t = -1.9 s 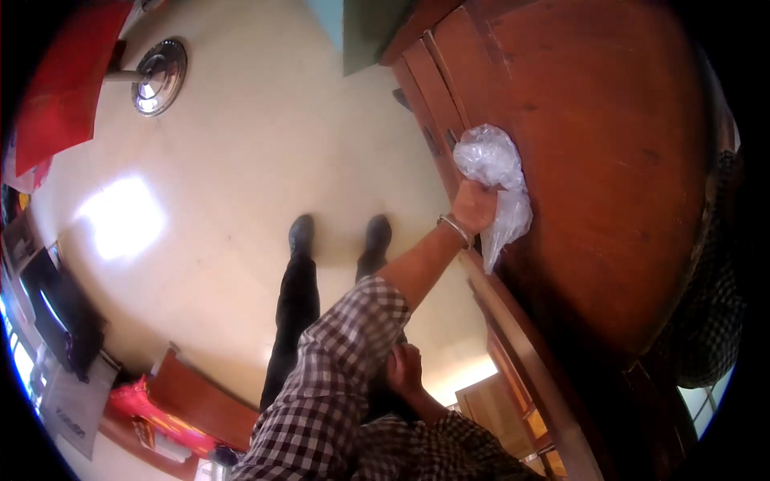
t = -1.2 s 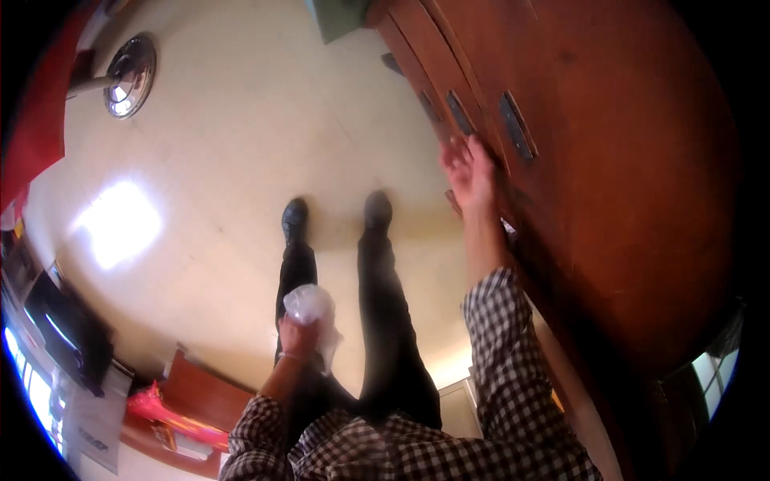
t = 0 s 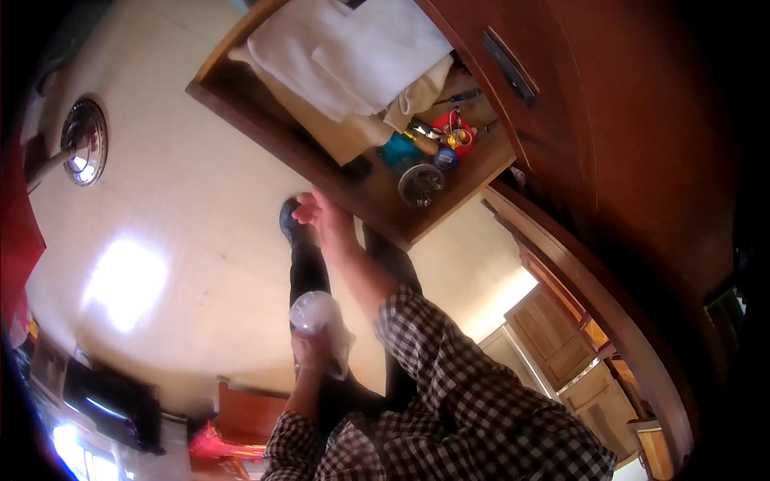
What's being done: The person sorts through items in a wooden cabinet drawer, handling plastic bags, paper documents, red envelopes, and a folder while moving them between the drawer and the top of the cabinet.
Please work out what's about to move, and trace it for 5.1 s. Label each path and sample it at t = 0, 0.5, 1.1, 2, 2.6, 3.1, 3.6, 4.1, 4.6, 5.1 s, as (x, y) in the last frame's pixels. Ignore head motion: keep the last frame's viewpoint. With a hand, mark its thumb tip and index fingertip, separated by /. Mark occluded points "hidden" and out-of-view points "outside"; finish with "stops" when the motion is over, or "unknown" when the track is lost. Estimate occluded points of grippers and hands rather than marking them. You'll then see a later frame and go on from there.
crumpled clear plastic bag: (321, 322) (318, 323) (353, 289) (360, 255) stops
folded white cloth: (385, 51) (385, 51) (384, 44) (474, 93) (460, 107) stops
folded white towel: (295, 54) (295, 54) (295, 54) (295, 54) (295, 54) (295, 54) (295, 54) (295, 68) (314, 75) (432, 82)
clear bag of dark items: hidden hidden hidden outside outside (464, 2) outside (384, 4) stops
left hand: (326, 326)/(317, 321) (322, 322)/(316, 322) (354, 292)/(349, 292) (359, 259)/(356, 254) (360, 261)/(363, 256) stops
right hand: (318, 186)/(310, 190) (352, 193)/(352, 173) (414, 51)/(443, 42) (480, 121)/(511, 106) (414, 19)/outside (463, 36)/(487, 22) (443, 32)/(468, 9) (334, 89)/(371, 49) (373, 90)/(377, 76) (485, 116)/(494, 111)

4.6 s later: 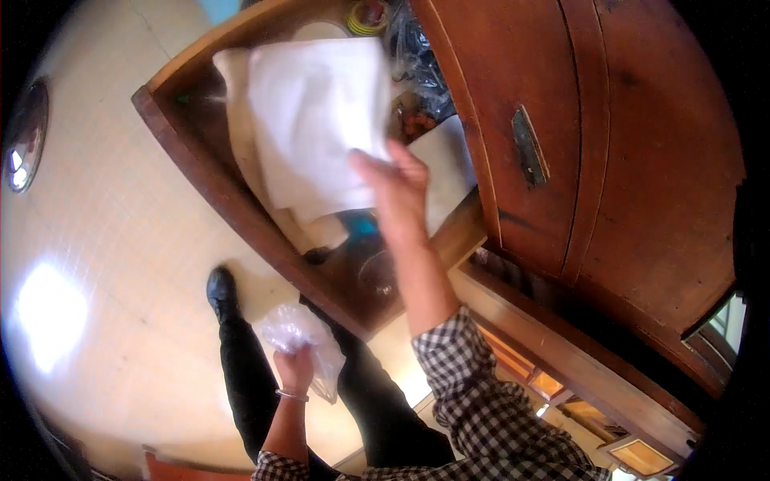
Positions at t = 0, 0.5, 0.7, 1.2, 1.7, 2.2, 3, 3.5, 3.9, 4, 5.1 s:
middle wooden drawer: (322, 162) (322, 162) (322, 162) (322, 162) (322, 162) (322, 162) (322, 162) (326, 156) (338, 156) (357, 147) (440, 134)
folded white towel: (320, 123) (430, 155) (395, 172) (395, 172) (395, 172) (441, 174) (438, 169) (438, 169) (438, 169) (438, 169) hidden
beige cloth: (244, 144) (244, 144) (244, 144) (356, 113) (399, 120) (468, 114) hidden hidden hidden hidden hidden
right hand: (360, 154)/(364, 137) (457, 191)/(462, 185) (425, 230)/(455, 201) (427, 176)/(426, 145) (380, 191)/(394, 147) (455, 140)/(480, 131) (292, 287)/(300, 228) (294, 277)/(291, 218) (338, 261)/(314, 237) (365, 231)/(351, 201) (391, 131)/(382, 135)

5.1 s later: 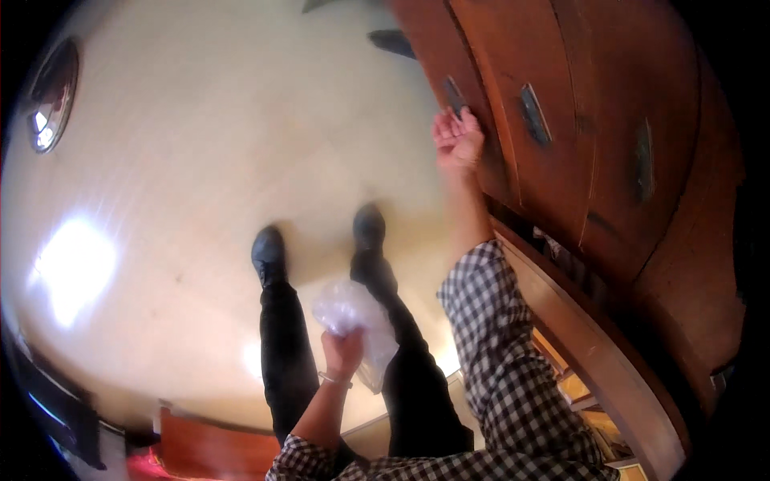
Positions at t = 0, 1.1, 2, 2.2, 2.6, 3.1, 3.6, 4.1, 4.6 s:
crumpled clear plastic bag: (355, 319) (352, 315) (353, 316) (351, 317) (342, 318) (315, 315) (326, 249) (332, 247) (340, 244)
bottom wooden drawer: (454, 96) (379, 136) stops
red envelope with gold characters: hidden (433, 175) (474, 253) (449, 276) (372, 291) (319, 266) (345, 283) hidden hidden
white box with pink edges: hidden (464, 95) (464, 95) (464, 95) (464, 95) (464, 95) (430, 93) (344, 294) (323, 289)
plastic bag with white contents: hidden (359, 66) (359, 66) (359, 66) (359, 66) (359, 66) (359, 66) (385, 34) (252, 180)
left hand: (358, 324)/(360, 320) (352, 322)/(350, 317) (353, 322)/(353, 319) (353, 323)/(351, 318) (346, 325)/(341, 315) (331, 324)/(312, 312) (308, 307)/(286, 287) (401, 78)/(364, 30) (269, 235)/(248, 203)
right hand: (463, 109)/(452, 112) (405, 220)/(430, 187) (473, 272)/(475, 263) (446, 300)/(447, 292) (394, 311)/(396, 297) (444, 138)/(444, 125) (421, 147)/(429, 146) (380, 331)/(381, 319) (437, 170)/(451, 147)

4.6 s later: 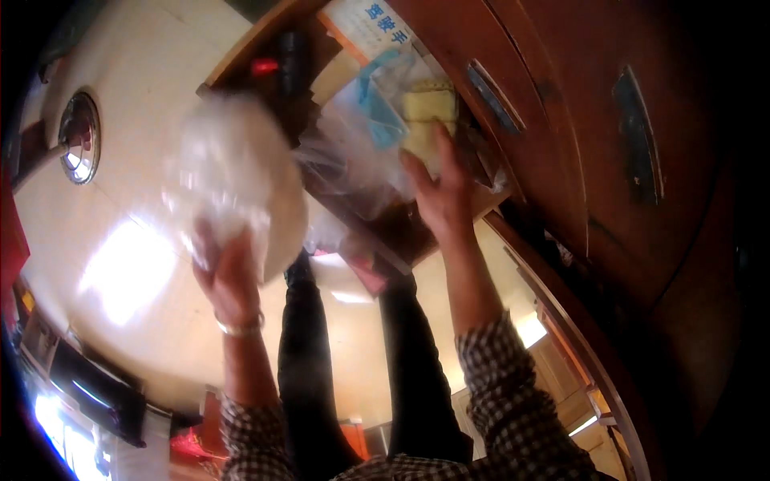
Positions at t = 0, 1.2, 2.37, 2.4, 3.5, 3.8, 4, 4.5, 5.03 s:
plastic bag with white contents: (235, 186) hidden (246, 238) stops
clear zip bag with yellow items: (383, 135) (376, 173) (317, 270) (313, 269) (259, 232) stops
white and orange booklet: (371, 26) (371, 26) (371, 26) (371, 26) (371, 26) (357, 31) (347, 20) (277, 297) (261, 211)
white paper sheet: hidden hidden hidden hidden hidden hidden hidden (332, 222) (278, 163)
left hand: (236, 235)/(219, 209) (346, 141)/(342, 125) (273, 319)/(265, 299) (274, 319)/(268, 300) (362, 313)/(357, 298) (360, 307)/(357, 291) (358, 305)/(357, 290) (363, 311)/(367, 306) (368, 311)/(368, 300)
right hand: (405, 160)/(424, 132) (402, 305)/(404, 292) (351, 295)/(353, 260) (348, 293)/(351, 259) (420, 132)/(442, 99) (418, 58)/(416, 62) (410, 40)/(411, 51) (329, 311)/(329, 302) (385, 25)/outside

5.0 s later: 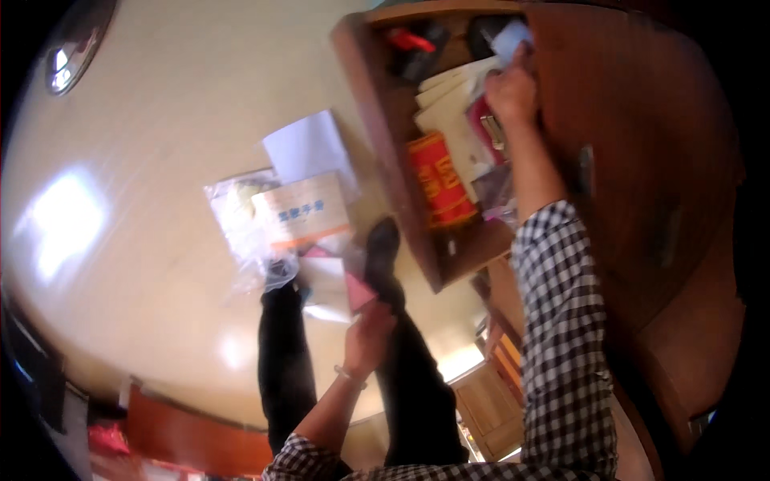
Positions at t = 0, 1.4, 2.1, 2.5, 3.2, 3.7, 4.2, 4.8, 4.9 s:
clear sleeve with white papers: (510, 46) (284, 230) stops
large plain red envelope: hidden (485, 153) (489, 130) (496, 135) (464, 109) stops
crumpled grey paper: (494, 190) (494, 190) (494, 190) (494, 190) (494, 190) (499, 169) (485, 159) (483, 150) (484, 151)
right hand: (497, 70)/(524, 44) (459, 208)/(463, 192) (503, 146)/(504, 135) (522, 147)/(522, 137) (520, 173)/(525, 165) (474, 197)/(493, 178) (471, 208)/(480, 191) (481, 205)/(494, 187) (479, 209)/(491, 190)

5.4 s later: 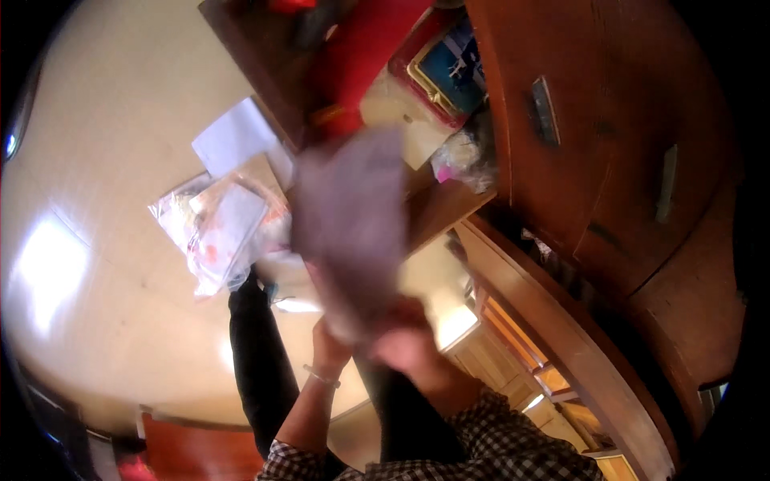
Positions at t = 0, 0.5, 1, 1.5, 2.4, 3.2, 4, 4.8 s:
crumpled grey paper: (351, 228) (155, 303) stops
stack of tan paper envelopes: (403, 118) (403, 118) (402, 125) (408, 115) (391, 119) (373, 90) (432, 40) (383, 246)
gold-framed photo: (452, 66) (452, 66) (452, 66) (447, 56) (447, 59) (448, 59) hidden (426, 88)
left hand: (350, 317)/(345, 302) (353, 317)/(352, 302) (351, 318)/(349, 302) (348, 317)/(348, 304) (354, 313)/(352, 300) (354, 315)/(353, 302) (356, 310)/(354, 296) (354, 332)/(332, 276)
right hand: (376, 320)/(366, 298) (453, 144)/(459, 134) (453, 125)/(447, 115) (476, 103)/(456, 93) (429, 120)/(425, 111) (416, 93)/(416, 80) (471, 91)/(457, 75) (412, 297)/(402, 273)

